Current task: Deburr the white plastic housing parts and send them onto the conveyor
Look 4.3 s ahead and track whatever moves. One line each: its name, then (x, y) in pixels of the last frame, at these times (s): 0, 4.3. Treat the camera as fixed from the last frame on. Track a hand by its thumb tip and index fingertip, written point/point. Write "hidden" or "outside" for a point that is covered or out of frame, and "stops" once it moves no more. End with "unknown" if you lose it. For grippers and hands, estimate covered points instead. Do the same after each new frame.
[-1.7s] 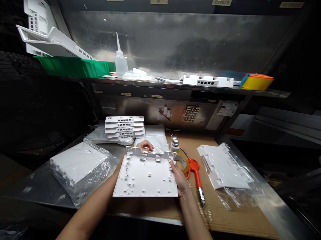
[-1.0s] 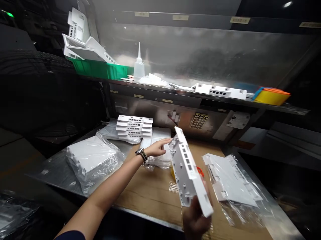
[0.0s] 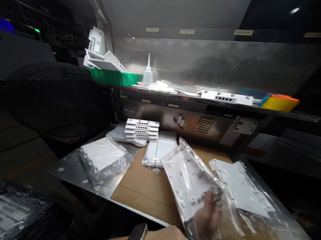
stack of bagged white housings: (103, 160) outside
left hand: outside (27, 237)/(27, 229)
right hand: (209, 192)/(212, 188) (131, 212)/(124, 194)

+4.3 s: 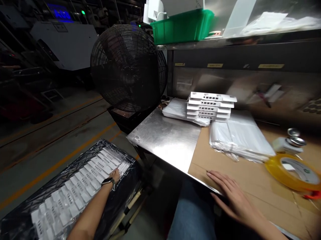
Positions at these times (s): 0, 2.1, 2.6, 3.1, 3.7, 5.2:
white plastic housing: hidden hidden (304, 195) (285, 197) outside (275, 194)

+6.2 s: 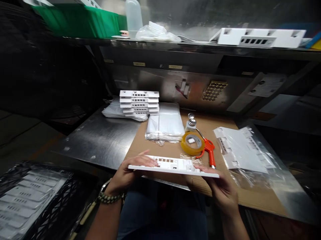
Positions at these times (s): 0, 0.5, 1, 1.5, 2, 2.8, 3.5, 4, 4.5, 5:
white plastic housing: (173, 167) (143, 155) (141, 154) (149, 141) (148, 141) (147, 145) (141, 152) (140, 154) (143, 167) (148, 167)
small white wiping pad: (191, 141) (190, 140) (189, 139) (192, 118) (142, 171) (144, 174) (185, 157) (187, 154) (186, 132) (194, 132)
left hand: (146, 169)/(151, 166) (124, 156)/(128, 146) (123, 153)/(129, 144) (132, 141)/(138, 132) (141, 145)/(132, 126) (139, 149)/(136, 131) (118, 162)/(116, 138) (115, 165)/(117, 138) (114, 177)/(111, 169) unknown
right hand: (206, 178)/(203, 171) (191, 144)/(188, 142) (193, 138)/(192, 137) (194, 120)/(194, 122) (142, 176)/(140, 172) (147, 176)/(142, 173) (186, 159)/(184, 155) (189, 156)/(186, 153) (186, 133)/(184, 131) (192, 135)/(192, 131)

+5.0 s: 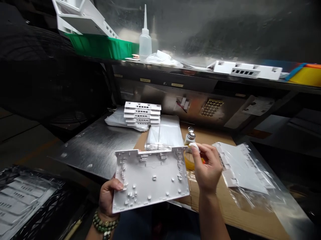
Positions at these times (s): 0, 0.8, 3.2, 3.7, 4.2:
white plastic housing: (147, 179) (158, 177) (79, 231) (112, 208) (150, 182)
orange air blow gun: (203, 161) (203, 161) hidden (223, 176) (216, 166)
small white wiping pad: (193, 145) (169, 154) (190, 157) stops
right hand: (192, 148)/(191, 145) (170, 160)/(168, 157) unknown

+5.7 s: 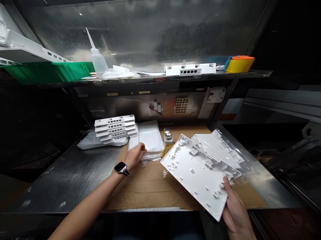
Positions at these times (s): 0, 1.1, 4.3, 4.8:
white plastic housing: (198, 173) (149, 165) (221, 151) (221, 151)
clear plastic bag: (148, 139) hidden (229, 157) (229, 157)
right hand: (222, 176)/(216, 172) (169, 154)/(163, 157) unknown

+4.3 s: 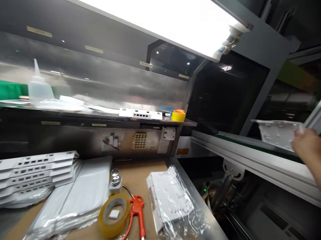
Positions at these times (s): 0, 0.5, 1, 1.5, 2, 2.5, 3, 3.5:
white plastic housing: hidden (124, 230) hidden outside outside outside outside outside

